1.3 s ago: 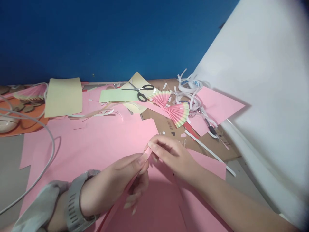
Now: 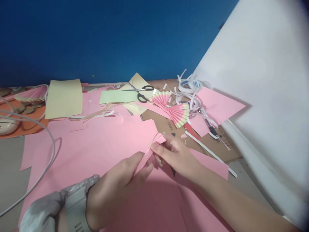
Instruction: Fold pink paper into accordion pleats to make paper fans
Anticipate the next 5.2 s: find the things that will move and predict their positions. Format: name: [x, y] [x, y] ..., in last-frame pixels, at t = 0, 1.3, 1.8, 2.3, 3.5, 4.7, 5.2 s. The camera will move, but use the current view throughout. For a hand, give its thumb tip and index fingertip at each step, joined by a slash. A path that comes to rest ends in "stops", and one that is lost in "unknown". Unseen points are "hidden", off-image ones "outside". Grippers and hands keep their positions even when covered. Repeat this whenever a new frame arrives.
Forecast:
pleated pink paper strip: [143, 162] [147, 164] [146, 171] [151, 165] [153, 160] [156, 160] [158, 160]
left hand: [151, 164]/[148, 176] [150, 158]/[153, 180] [151, 176]/[158, 185] [152, 166]/[152, 194] [156, 169]/[159, 189] [153, 177]/[161, 186] [152, 177]/[160, 191]
right hand: [149, 141]/[157, 153] [151, 144]/[159, 168] [147, 154]/[156, 180] [149, 151]/[166, 170] [157, 143]/[170, 159] [163, 134]/[174, 150] [164, 132]/[178, 146]

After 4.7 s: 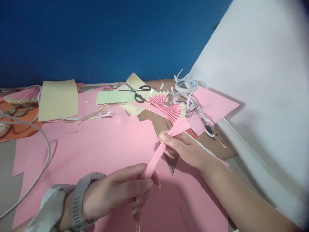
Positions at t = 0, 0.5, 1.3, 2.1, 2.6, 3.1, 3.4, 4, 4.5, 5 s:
pleated pink paper strip: [154, 160] [156, 160] [152, 164] [156, 155] [158, 151] [157, 150] [153, 159] [156, 154] [159, 151] [159, 150]
left hand: [151, 178]/[160, 186] [151, 178]/[158, 192] [153, 167]/[158, 186] [150, 164]/[159, 183] [151, 166]/[154, 185] [150, 161]/[149, 188] [153, 163]/[150, 190] [151, 164]/[158, 179] [152, 160]/[153, 181] [150, 159]/[151, 178]
right hand: [160, 134]/[172, 150] [162, 132]/[176, 146] [151, 147]/[167, 162] [156, 141]/[169, 155] [146, 156]/[160, 177] [144, 153]/[157, 174] [150, 141]/[157, 166] [165, 123]/[169, 147] [171, 119]/[173, 140] [173, 118]/[175, 139]

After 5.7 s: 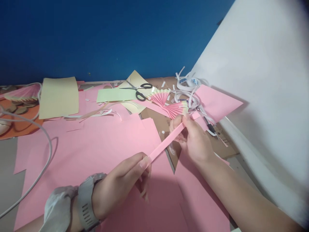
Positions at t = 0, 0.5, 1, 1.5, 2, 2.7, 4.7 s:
pleated pink paper strip: [163, 146] [163, 148] [164, 140] [170, 145] [171, 142] [159, 151] [150, 156]
left hand: [149, 157]/[149, 179] [151, 162]/[153, 177] [149, 160]/[150, 175] [154, 166]/[154, 182] [153, 161]/[154, 183] [153, 160]/[154, 180] unknown
right hand: [181, 112]/[181, 134] [179, 114]/[182, 133] [164, 138]/[166, 152] [146, 154]/[151, 176] [150, 149]/[161, 170] [175, 119]/[174, 135] [152, 137]/[134, 151]

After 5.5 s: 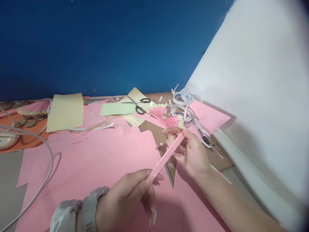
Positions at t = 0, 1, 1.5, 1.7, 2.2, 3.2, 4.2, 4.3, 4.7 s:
pleated pink paper strip: [162, 162] [152, 149] [154, 152] [154, 157] [147, 166] [143, 161] [156, 166] [149, 175] [139, 182]
left hand: [155, 175]/[164, 184] [149, 171]/[150, 176] [149, 175]/[154, 181] [152, 175]/[159, 191] [149, 168]/[154, 193] [144, 163]/[152, 178] [133, 155]/[135, 145] [134, 152]/[138, 154] [131, 148]/[138, 154]
right hand: [179, 128]/[167, 133] [154, 147]/[157, 157] [161, 140]/[154, 147] [153, 151]/[152, 154] [147, 163]/[149, 170] [155, 152]/[153, 156] [156, 167]/[155, 164] [153, 174]/[146, 172] [144, 184]/[135, 179]

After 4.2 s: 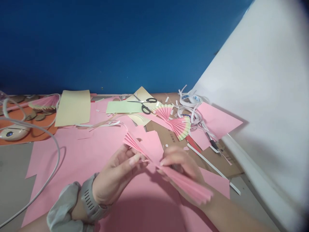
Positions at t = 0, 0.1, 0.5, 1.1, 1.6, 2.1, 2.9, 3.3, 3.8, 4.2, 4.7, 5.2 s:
pleated pink paper strip: [163, 168] [155, 176] [144, 182] [141, 178] [141, 174] [136, 172] [138, 178] [139, 182] [140, 182] [146, 179] [147, 179] [147, 182]
left hand: [140, 155]/[142, 144] [141, 152]/[145, 153] [138, 147]/[144, 154] [131, 140]/[134, 142] [127, 138]/[131, 139] [119, 135]/[125, 134] [126, 139]/[133, 141] [129, 139]/[134, 143] [132, 140]/[137, 145] [148, 159]/[151, 154] [154, 167]/[153, 170] [153, 167]/[154, 162]
right hand: [163, 168]/[162, 165] [159, 175]/[152, 173] [149, 184]/[140, 179] [148, 198]/[142, 197] [144, 213]/[147, 204] [149, 206]/[131, 206] [145, 222]/[136, 214] [148, 227]/outside outside/[137, 223] [147, 222]/[150, 220] outside/[153, 221] [155, 198]/[149, 205]

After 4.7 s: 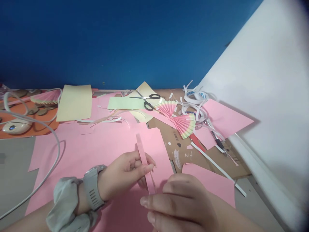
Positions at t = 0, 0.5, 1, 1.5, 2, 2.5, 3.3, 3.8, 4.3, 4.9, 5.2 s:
pleated pink paper strip: [148, 177] [148, 179] [151, 178] [151, 169] [152, 170] [152, 170] [149, 168] [150, 162] [149, 167] [156, 170] [154, 172]
left hand: [155, 165]/[155, 168] [155, 165]/[155, 159] [158, 181]/[162, 183] [151, 165]/[157, 180] [157, 174]/[152, 194] [160, 186]/[152, 219] [152, 159]/[159, 183] [151, 161]/[147, 180] [155, 170]/[154, 167] [151, 174]/[154, 178] [151, 173]/[153, 178]
right hand: outside/[153, 220] [156, 197]/[150, 203] [157, 190]/[154, 193] [156, 161]/[156, 164] [158, 157]/[156, 155] [154, 162]/[154, 160] [160, 157]/[161, 157] [157, 163]/[159, 166] [159, 165]/[155, 160] [158, 171]/[148, 155] [160, 171]/[154, 169]

